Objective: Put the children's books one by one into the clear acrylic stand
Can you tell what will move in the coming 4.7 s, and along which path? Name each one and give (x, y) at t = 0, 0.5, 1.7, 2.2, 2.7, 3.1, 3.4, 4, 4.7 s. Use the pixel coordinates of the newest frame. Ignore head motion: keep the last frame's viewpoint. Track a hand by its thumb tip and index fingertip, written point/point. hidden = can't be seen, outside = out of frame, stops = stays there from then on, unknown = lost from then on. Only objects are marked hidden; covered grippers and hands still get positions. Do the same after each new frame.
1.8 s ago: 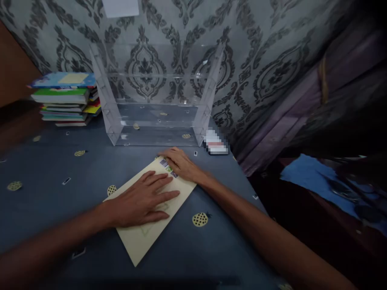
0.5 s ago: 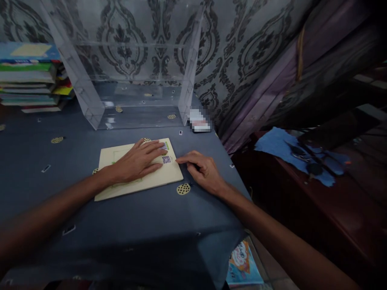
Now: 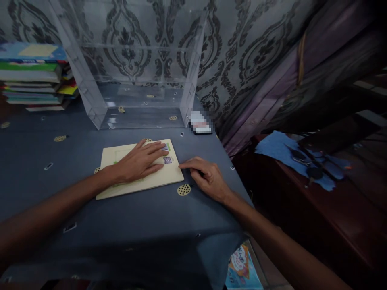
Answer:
cream and green children's book: (140, 168) (140, 169) (140, 165) (137, 161) (151, 165) (146, 164) (148, 164) (149, 163) (145, 165)
left hand: (163, 165)/(168, 154) (167, 154)/(174, 147) (159, 188)/(174, 179) (153, 187)/(163, 183) (139, 196)/(152, 200) (148, 171)/(155, 168) stops
right hand: (192, 169)/(176, 169) (192, 170)/(176, 168) (170, 148)/(160, 140) (172, 149)/(165, 142) (183, 185)/(175, 176) (149, 151)/(142, 149) (115, 146)/(113, 141) (158, 145)/(149, 139) (176, 198)/(161, 186)

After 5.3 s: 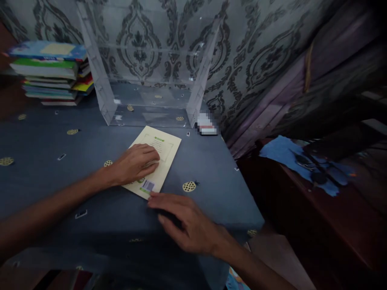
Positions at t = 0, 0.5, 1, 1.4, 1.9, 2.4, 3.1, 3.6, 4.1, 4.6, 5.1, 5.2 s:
cream and green children's book: (151, 161) (145, 161) (141, 154) (143, 154) (143, 146) (135, 142) (154, 163) (158, 165) (158, 165) (157, 164) (156, 163) (156, 161)
left hand: (158, 163)/(159, 164) (168, 172)/(165, 158) (158, 162)/(165, 148) (152, 168)/(170, 155) (139, 166)/(164, 163) (128, 122)/(138, 114) (141, 147)/(141, 144) (145, 137)/(148, 139) (145, 138)/(148, 138) (144, 138)/(148, 139) (145, 136)/(148, 137) (145, 135)/(148, 136)
right hand: (161, 217)/(145, 204) (186, 144)/(179, 144) (179, 134)/(173, 132) (178, 136)/(173, 135) (182, 128)/(170, 143) (176, 137)/(167, 140) (176, 130)/(178, 124) (158, 145)/(146, 140) (174, 139)/(168, 136) (172, 157)/(167, 153) (174, 196)/(168, 175) (174, 194)/(167, 173)

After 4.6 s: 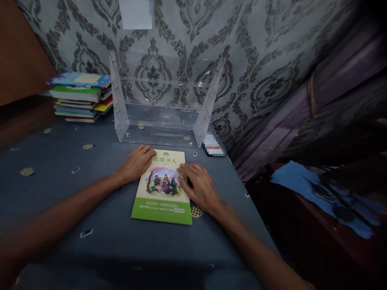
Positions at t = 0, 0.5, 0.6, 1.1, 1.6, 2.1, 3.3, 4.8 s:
cream and green children's book: (164, 184) (163, 182) (162, 181) (164, 170) (164, 172) (162, 171) (160, 172) (137, 172)
left hand: (152, 156)/(155, 157) (153, 155)/(156, 155) (153, 154)/(156, 154) (153, 147)/(156, 148) (153, 147)/(156, 148) (153, 147)/(156, 148) (151, 149)/(155, 150) (165, 168)/(163, 162)
right hand: (179, 177)/(174, 173) (180, 222)/(174, 197) (179, 219)/(174, 195) (179, 205)/(174, 183) (173, 163)/(173, 153) (187, 206)/(175, 195) (181, 189)/(173, 184) (185, 146)/(178, 148)

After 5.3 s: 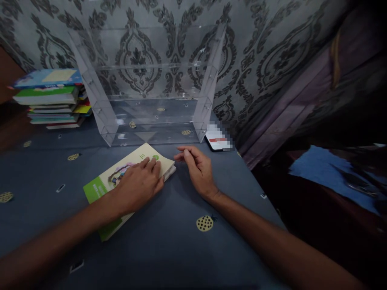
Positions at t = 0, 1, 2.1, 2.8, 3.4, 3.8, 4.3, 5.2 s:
cream and green children's book: (128, 186) (131, 186) (143, 184) (143, 186) (142, 185) (144, 186) (144, 187) (119, 186)
left hand: (162, 175)/(159, 169) (142, 166)/(137, 161) (156, 226)/(165, 203) unknown
right hand: (185, 149)/(175, 150) (173, 159)/(169, 165) (167, 169)/(161, 162) (165, 214)/(159, 173) (163, 230)/(156, 176) (164, 230)/(156, 176) (163, 223)/(156, 179) (144, 231)/(137, 226)

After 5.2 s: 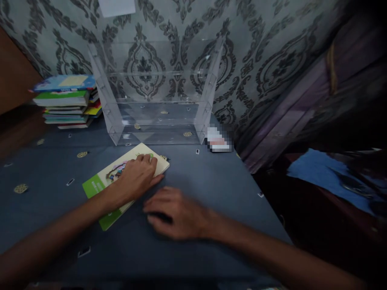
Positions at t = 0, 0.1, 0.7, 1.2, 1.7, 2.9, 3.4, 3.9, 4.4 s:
right hand: (148, 219)/(141, 216) (157, 189)/(151, 192) (179, 147)/(173, 147) (179, 147)/(172, 147) (180, 149)/(172, 148) (173, 154)/(166, 156) stops

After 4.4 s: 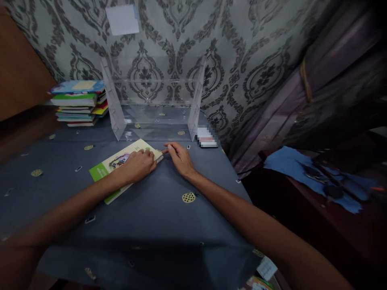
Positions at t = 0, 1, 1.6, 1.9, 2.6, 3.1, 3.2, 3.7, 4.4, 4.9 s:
cream and green children's book: (125, 168) (129, 169) (139, 165) (139, 164) (137, 161) stops
left hand: (156, 160)/(151, 159) (140, 153)/(142, 148) (138, 147)/(133, 147) (138, 148)/(134, 149) (152, 186)/(154, 174) (150, 187)/(153, 175) (150, 188)/(153, 175) (147, 175)/(152, 171) stops
right hand: (167, 145)/(161, 146) (159, 159)/(156, 162) (153, 149)/(150, 145) (153, 151)/(151, 145) (155, 168)/(152, 160) (151, 189)/(150, 166) stops

